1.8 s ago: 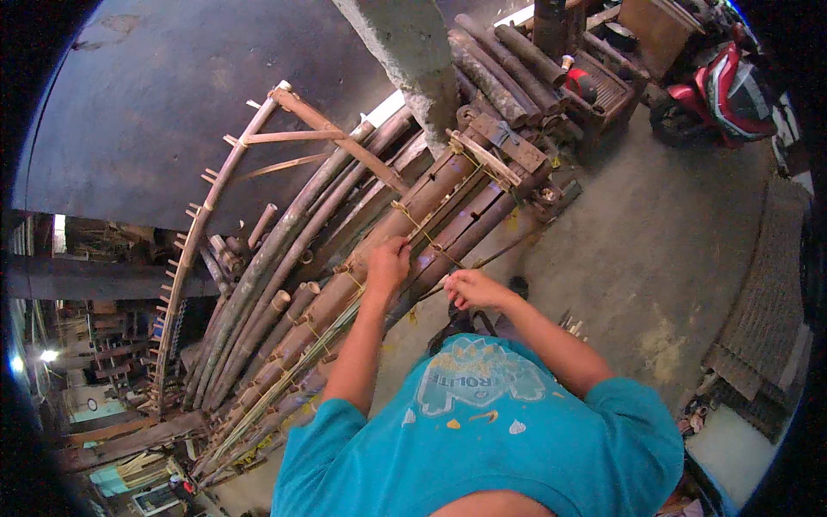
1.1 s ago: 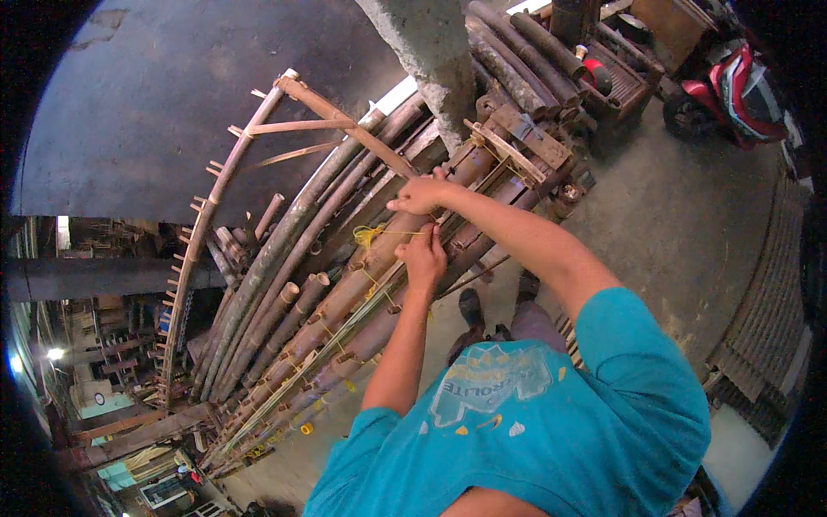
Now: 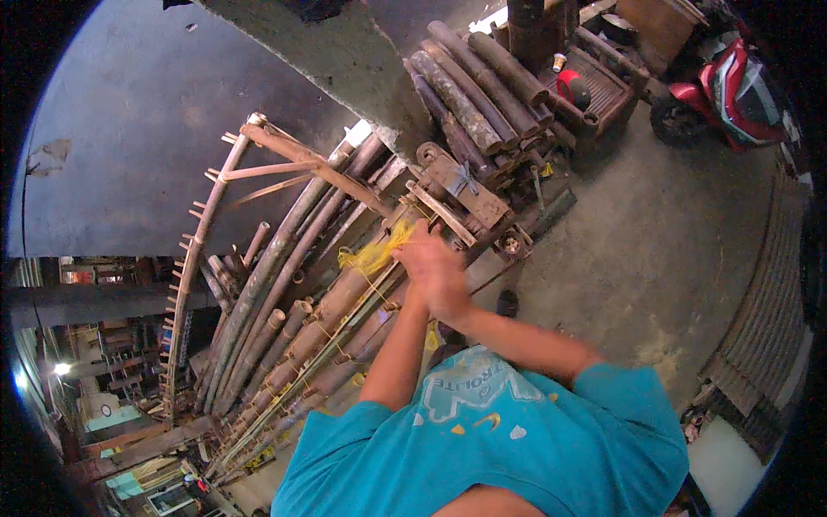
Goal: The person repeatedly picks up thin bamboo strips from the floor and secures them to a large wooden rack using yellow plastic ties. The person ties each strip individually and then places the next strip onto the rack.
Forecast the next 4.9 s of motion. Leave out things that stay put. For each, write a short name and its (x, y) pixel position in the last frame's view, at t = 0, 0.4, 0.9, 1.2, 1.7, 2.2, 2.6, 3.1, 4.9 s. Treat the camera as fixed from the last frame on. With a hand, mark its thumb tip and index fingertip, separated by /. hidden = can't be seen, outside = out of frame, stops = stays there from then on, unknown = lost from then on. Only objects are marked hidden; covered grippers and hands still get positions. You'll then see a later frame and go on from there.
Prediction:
yellow twine bundle 3: (385, 246) (343, 224) (381, 178) (379, 193) (375, 220) hidden hidden hidden hidden
yellow twine bundle 4: hidden (385, 209) (456, 289) (506, 275) hidden hidden hidden hidden hidden
yellow twine bundle 5: hidden hidden hidden hidden (292, 354) (291, 332) (317, 274) hidden hidden
left hand: (439, 230)/(429, 226) (429, 231)/(429, 227) (382, 174)/(382, 180) (322, 259)/(318, 253) (340, 331)/(339, 326) (313, 313)/(324, 314) (300, 304)/(300, 299) (313, 365)/(313, 358) (288, 389)/(290, 383)
right hand: (432, 253)/(423, 252) (392, 237)/(400, 230) (476, 290)/(470, 292) (429, 334)/(420, 333) (292, 336)/(306, 326) (359, 388)/(375, 388) (346, 406)/(342, 398) (268, 356)/(279, 347) (256, 390)/(262, 383)

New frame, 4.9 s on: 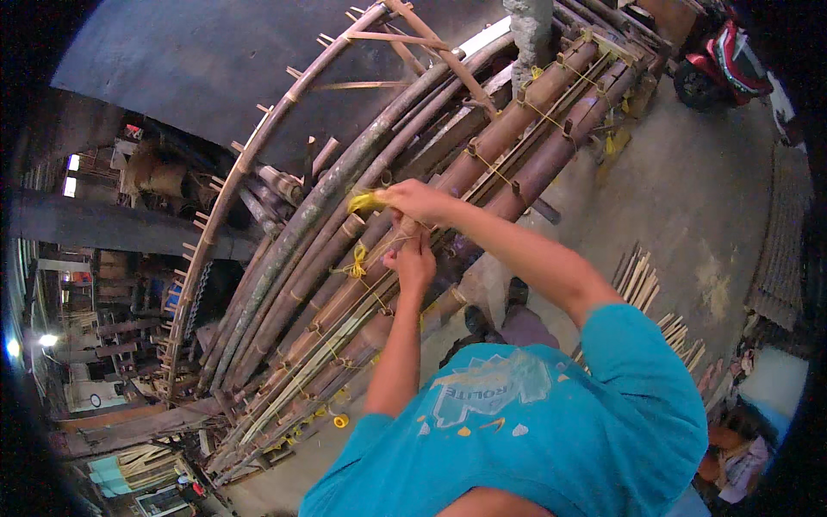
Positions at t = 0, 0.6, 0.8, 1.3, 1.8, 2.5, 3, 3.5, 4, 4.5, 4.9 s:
yellow twine bundle 7: (366, 200) (544, 234) hidden hidden hidden hidden hidden hidden hidden hidden hidden
yellow twine bundle 8: (358, 261) (402, 174) (401, 207) hidden hidden hidden hidden hidden hidden hidden hidden
yellow twine bundle 9: hidden hidden hidden (310, 330) (332, 338) hidden hidden hidden hidden hidden hidden
yellow twine bundle 10: hidden hidden hidden hidden hidden hidden (288, 331) (291, 271) hidden hidden hidden
yellow twine bundle 11: hidden hidden hidden hidden hidden hidden hidden hidden hidden (334, 376) (281, 392)
left hand: (428, 239)/(427, 234) (391, 186)/(391, 191) (363, 223)/(365, 224) (377, 287)/(379, 278) (366, 275)/(374, 276) (329, 328)/(327, 322) (334, 328)/(337, 322) (300, 291)/(311, 291) (285, 341)/(287, 341) (309, 362)/(303, 357) (300, 362)/(303, 355)
right hand: (397, 216)/(399, 215) (532, 240)/(513, 242) (491, 282)/(465, 287) (314, 291)/(330, 281) (390, 347)/(406, 345) (365, 358)/(360, 362) (294, 311)/(308, 312) (360, 380)/(370, 379) (328, 404)/(326, 402) (307, 387)/(305, 388) (263, 347)/(279, 342)

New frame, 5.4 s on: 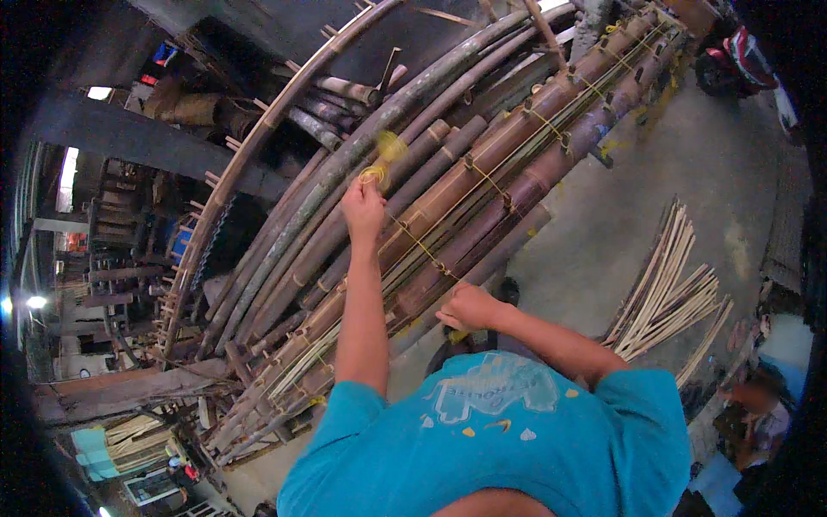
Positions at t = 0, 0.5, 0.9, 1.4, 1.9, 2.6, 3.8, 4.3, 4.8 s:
yellow twine bundle 11: (384, 155) (384, 189) (384, 217) hidden hidden hidden hidden hidden hidden
yellow twine bundle 12: hidden hidden (303, 354) (320, 360) (357, 263) hidden hidden hidden hidden
yellow twine bundle 14: hidden hidden hidden hidden hidden hidden (227, 415) (255, 411) (246, 334)
yellow twine bundle 15: hidden hidden hidden hidden hidden hidden hidden (307, 411) (338, 390)
left hand: (377, 184)/(379, 190) (354, 302)/(347, 294) (364, 307)/(362, 295) (347, 295)/(356, 291) (309, 276)/(312, 276) (322, 341)/(323, 333) (303, 373)/(299, 366) (289, 374)/(295, 371) (261, 340)/(263, 332)
right hand: (440, 318)/(456, 315) (379, 350)/(378, 350) (310, 325)/(324, 313) (384, 374)/(395, 370) (378, 375)/(375, 367) (283, 324)/(296, 320) (265, 402)/(273, 400) (307, 422)/(321, 419) (340, 397)/(335, 397)

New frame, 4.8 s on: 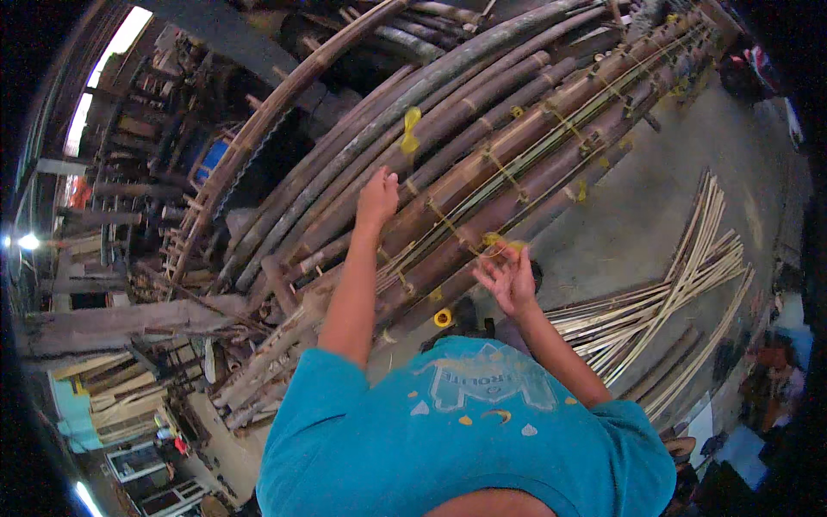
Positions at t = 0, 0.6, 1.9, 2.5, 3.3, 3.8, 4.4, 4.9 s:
long thin bamboo strip: hidden hidden hidden hidden hidden (665, 292) (725, 180) (710, 69)
yellow twine bundle 14: (411, 131) (422, 184) hidden hidden hidden hidden hidden hidden
left hand: (387, 179)/(384, 177) (399, 274)/(397, 262) (511, 150)/(503, 147) (676, 174)/(673, 169) (660, 194)/(652, 192) (634, 219)/(623, 217) (688, 214)/(681, 212) (680, 166)/(673, 170)
right hand: (506, 252)/(491, 259) (371, 281)/(364, 285) (640, 348)/(642, 314) unknown

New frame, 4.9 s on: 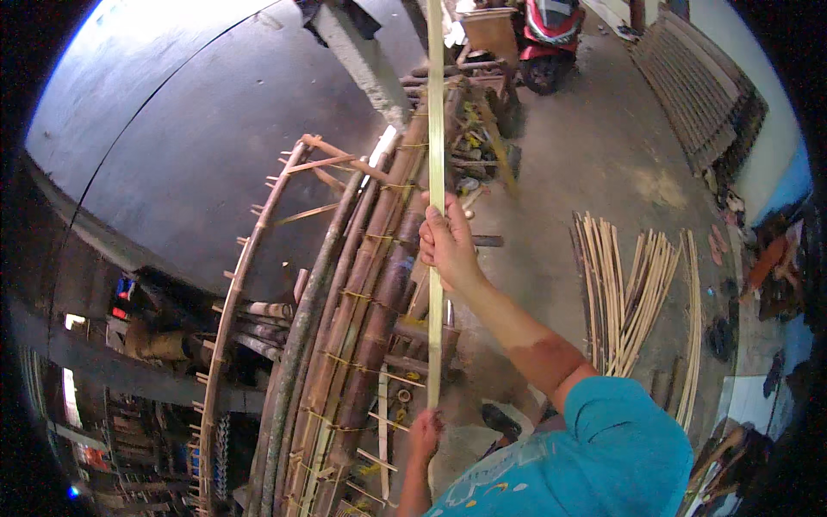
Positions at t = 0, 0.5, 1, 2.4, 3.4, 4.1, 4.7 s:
long thin bamboo strip: (435, 213) (366, 296) (384, 248) (403, 165) (413, 126) (414, 108) (414, 108)
yellow twine bundle 1: hidden hidden hidden (410, 133) (410, 133) (477, 139) (478, 135)
left hand: (431, 413)/(435, 412) (304, 464)/(303, 476) (328, 346)/(315, 351) (426, 128)/(425, 137) (432, 126)/(429, 129) (432, 124)/(432, 129) (423, 112)/(420, 118)
right hand: (432, 213)/(425, 203) (381, 329)/(383, 336) (533, 257)/(532, 261) (451, 87)/(449, 91) (451, 109)/(448, 112) (449, 117)/(457, 122) (474, 107)/(474, 111)

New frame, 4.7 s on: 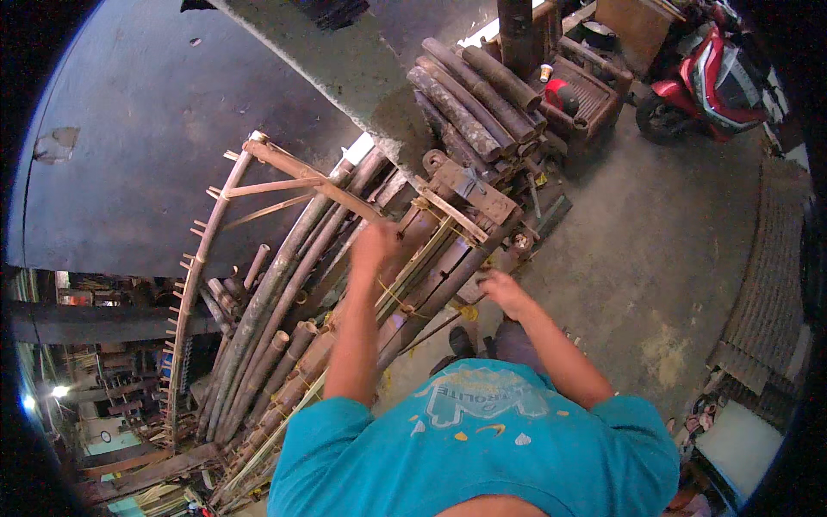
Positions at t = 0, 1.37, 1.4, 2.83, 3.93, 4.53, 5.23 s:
left hand: (399, 232)/(393, 232) (354, 233)/(347, 230) (342, 246)/(334, 242) (315, 293)/(316, 289) (316, 387)/(322, 386) (276, 365)/(274, 354) (292, 414)/(296, 409)
right hand: (484, 278)/(480, 281) (498, 292)/(486, 289) (489, 302)/(478, 299) (484, 335)/(464, 329) (324, 440)/(338, 434) (327, 447)/(331, 439) (260, 412)/(268, 408)

